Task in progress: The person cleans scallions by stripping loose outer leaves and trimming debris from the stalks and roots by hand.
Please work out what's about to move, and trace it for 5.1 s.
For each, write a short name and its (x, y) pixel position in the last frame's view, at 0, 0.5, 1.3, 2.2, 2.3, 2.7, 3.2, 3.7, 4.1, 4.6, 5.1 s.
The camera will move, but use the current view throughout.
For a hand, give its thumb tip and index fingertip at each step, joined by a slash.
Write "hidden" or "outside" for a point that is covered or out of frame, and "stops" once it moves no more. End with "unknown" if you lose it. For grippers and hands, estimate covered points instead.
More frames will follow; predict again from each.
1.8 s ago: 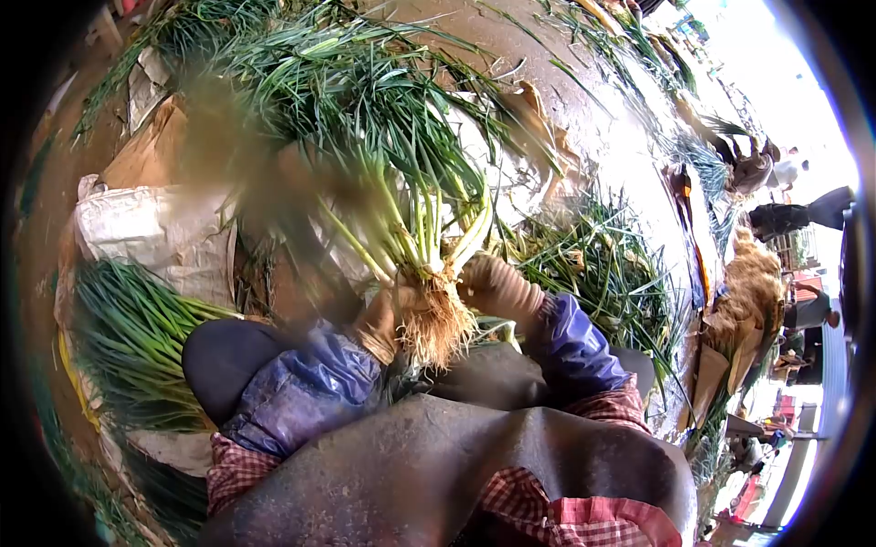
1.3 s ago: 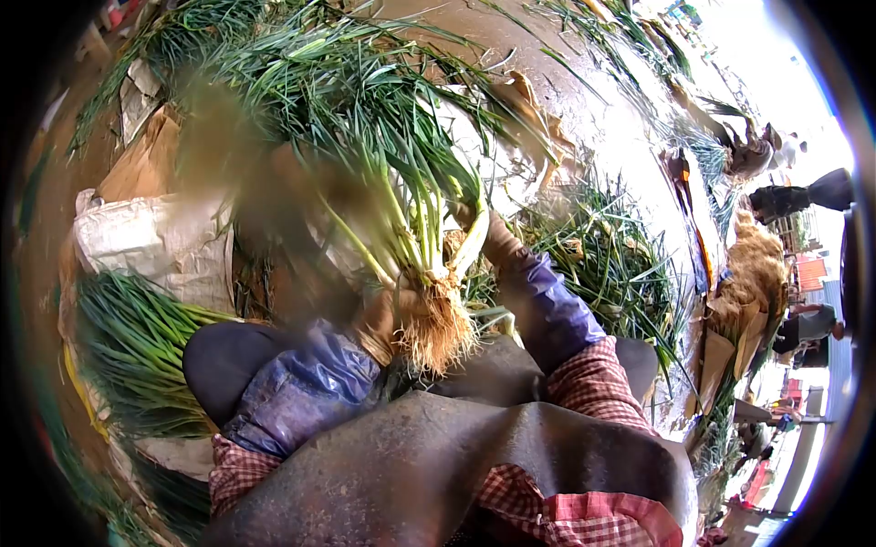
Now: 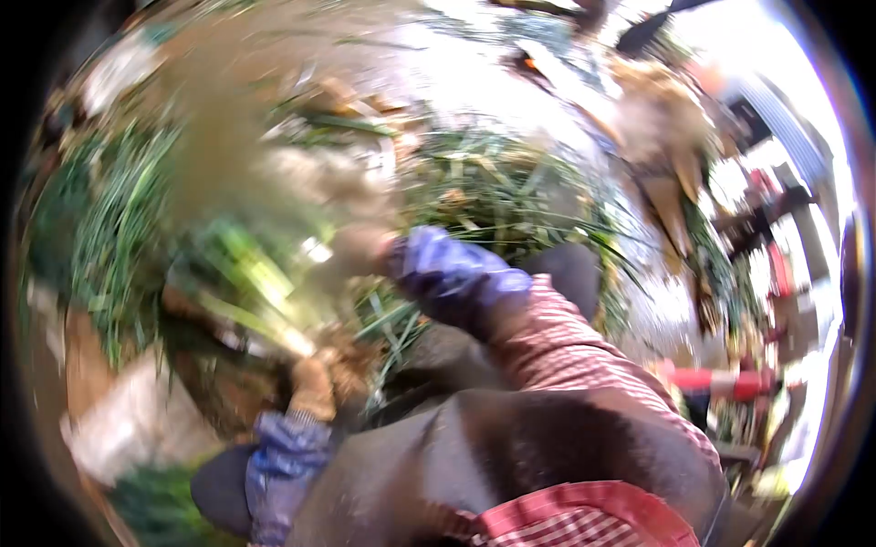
bunch of scallions: (260, 287) (273, 272) (286, 286) (284, 290) (277, 289) (265, 290) (256, 288) (254, 275) (251, 269) (248, 268) (255, 262)
left hand: (326, 336)/(338, 327) (313, 326)/(333, 319) (322, 340)/(336, 324) (335, 340)/(344, 324) (323, 346)/(336, 325) (283, 332)/(306, 311) (280, 325)/(309, 308) (272, 326)/(299, 302) (270, 324)/(294, 300) (289, 324)/(309, 307) (287, 322)/(309, 304)
right hand: (318, 266)/(346, 258) (321, 256)/(330, 261) (327, 291)/(327, 296) (339, 255)/(329, 260) (317, 274)/(304, 266) (336, 230)/(344, 222) (335, 267)/(333, 266) (296, 242)/(299, 263) (347, 207)/(339, 212) (299, 257)/(309, 252) (326, 210)/(329, 210)

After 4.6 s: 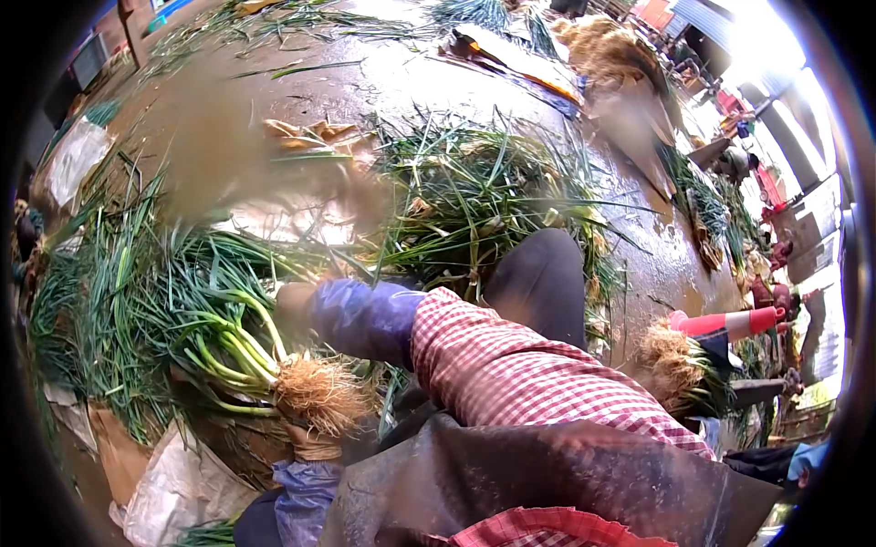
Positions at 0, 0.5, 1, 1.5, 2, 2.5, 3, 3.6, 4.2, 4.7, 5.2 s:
bunch of scallions: (233, 349) (239, 341) (238, 352) (244, 350) (245, 349) (254, 350) (251, 350) (245, 357) (248, 354) (239, 349) (241, 342)
left hand: (283, 391)/(299, 370) (281, 390)/(298, 366) (274, 400)/(293, 370) (270, 396)/(293, 366) (314, 410)/(312, 382) (313, 389)/(307, 366) (310, 390)/(306, 367) (295, 387)/(303, 366) (272, 395)/(288, 366) (267, 393)/(290, 366) (269, 389)/(295, 362)
right hand: (281, 322)/(289, 313) (285, 280)/(288, 278) (388, 200)/(386, 196) (287, 328)/(276, 337) (278, 316)/(271, 301) (307, 272)/(309, 278) (313, 284)/(312, 290) (314, 358)/(312, 362) (354, 337)/(317, 305) (306, 339)/(281, 328) (324, 376)/(317, 376)

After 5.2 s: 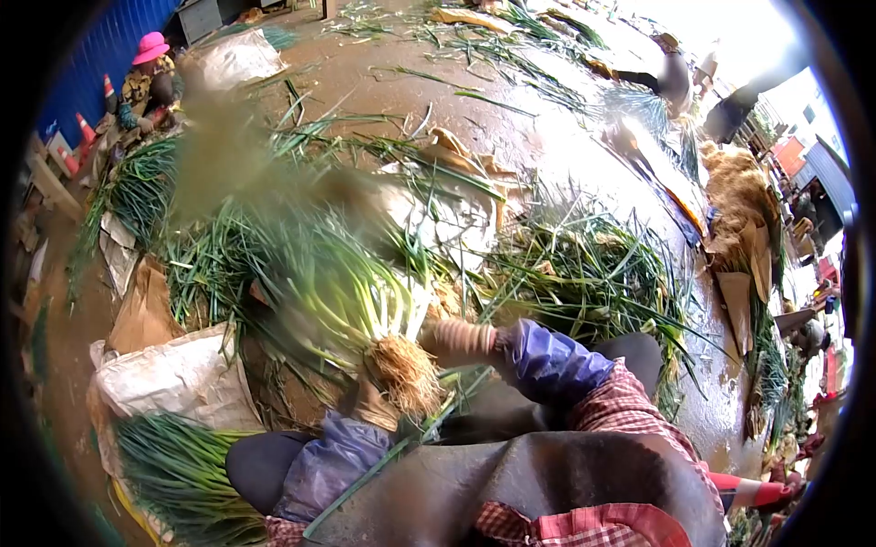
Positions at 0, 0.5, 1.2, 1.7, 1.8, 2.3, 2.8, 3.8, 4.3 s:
bunch of scallions: (363, 298) (368, 311) (357, 299) (353, 301) (355, 299) (382, 306) (377, 318) (366, 304) (377, 303)
small clump of scallions: hidden (408, 255) (405, 242) (458, 206) (487, 199) (432, 273) hidden hidden hidden
left hand: (364, 349)/(401, 341) (380, 352)/(408, 350) (378, 342)/(408, 334) (361, 340)/(397, 327) (361, 341)/(396, 326) (395, 348)/(416, 343) (394, 349)/(412, 344) (370, 351)/(395, 341) (406, 382)/(410, 349)
right hand: (421, 364)/(414, 361) (424, 340)/(424, 340) (436, 272)/(439, 269) (486, 251)/(482, 248) (501, 241)/(499, 247) (430, 327)/(426, 327) (444, 279)/(439, 286) (455, 292)/(442, 309) (458, 254)/(448, 256)

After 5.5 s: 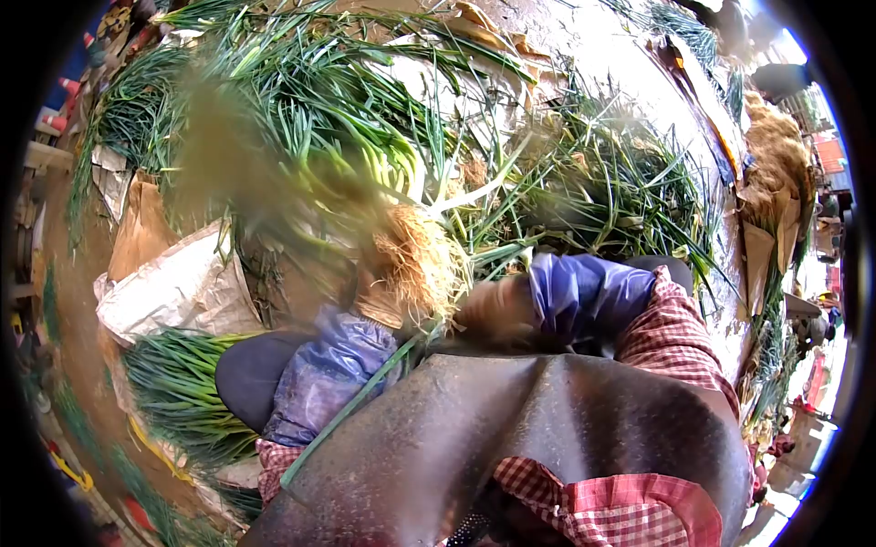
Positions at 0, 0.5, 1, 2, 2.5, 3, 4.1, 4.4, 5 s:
bunch of scallions: (372, 178) (368, 180) (378, 179) (390, 185) (390, 185) (375, 187) (408, 191) (394, 194) (427, 186)
left hand: (362, 237)/(406, 220) (369, 241)/(408, 222) (434, 247)/(427, 225) (397, 239)/(434, 228) (414, 263)/(429, 235) (417, 246)/(430, 230) (455, 231)/(461, 214) (479, 261)/(487, 243) (452, 220)/(442, 194)
right hand: (466, 316)/(460, 316) (428, 201)/(422, 199) (451, 225)/(447, 219) (460, 219)/(448, 205) (470, 163)/(467, 174) (474, 160)/(476, 156) (464, 284)/(438, 265) (472, 250)/(461, 211) (532, 247)/(506, 221)

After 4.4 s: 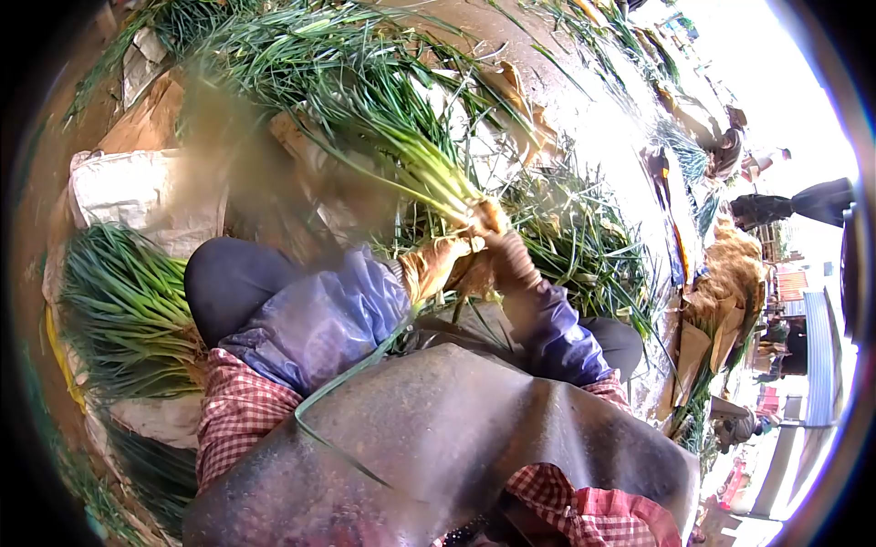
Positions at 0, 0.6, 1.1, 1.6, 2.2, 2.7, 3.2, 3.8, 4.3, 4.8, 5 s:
bunch of scallions: (431, 171) (462, 173) (449, 177) (450, 178) (461, 178) (462, 181) (431, 170) (389, 133) (382, 121) (433, 177) (426, 169)
left hand: (481, 245)/(490, 234) (457, 217)/(453, 196) (446, 220)/(443, 214) (459, 239)/(464, 227) (455, 222)/(460, 216) (509, 277)/(512, 278) (458, 203)/(503, 218) (425, 139)/(447, 135) (410, 143)/(433, 147) (478, 223)/(484, 213) (484, 223)/(494, 213)
right hand: (475, 237)/(474, 207) (528, 243)/(510, 222) (525, 250)/(504, 229) (519, 256)/(500, 232) (542, 242)/(522, 223) (543, 238)/(521, 220) (468, 270)/(463, 230) (487, 246)/(471, 228) (582, 312)/(569, 292) (454, 304)/(468, 217) (465, 279)/(463, 237)

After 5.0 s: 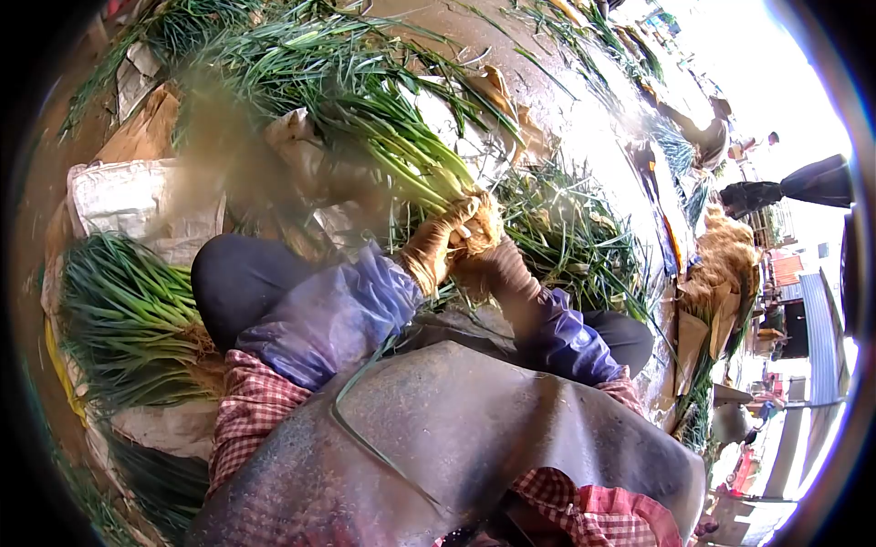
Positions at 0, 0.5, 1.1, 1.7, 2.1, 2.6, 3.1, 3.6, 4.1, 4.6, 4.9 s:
bunch of scallions: (418, 161) (417, 163) (424, 179) (424, 176) (419, 180) (543, 141) (655, 186) (600, 53) (525, 74) outside (410, 52)
left hand: (474, 207)/(483, 200) (459, 203)/(453, 197) (515, 328)/(513, 324) (474, 230)/(474, 201) (523, 314)/(534, 309) (470, 266)/(468, 260) (472, 286)/(465, 279) (471, 303)/(469, 292) (460, 295)/(457, 282) (461, 244)/(460, 228) (375, 173)/(401, 189)
right hand: (459, 265)/(455, 225) (461, 257)/(450, 229) (485, 242)/(476, 217) (475, 256)/(471, 227) (477, 247)/(469, 223) (650, 174)/(646, 146) (757, 160)/(748, 141) (703, 41)/(686, 27) (633, 21)/(613, 12) unknown

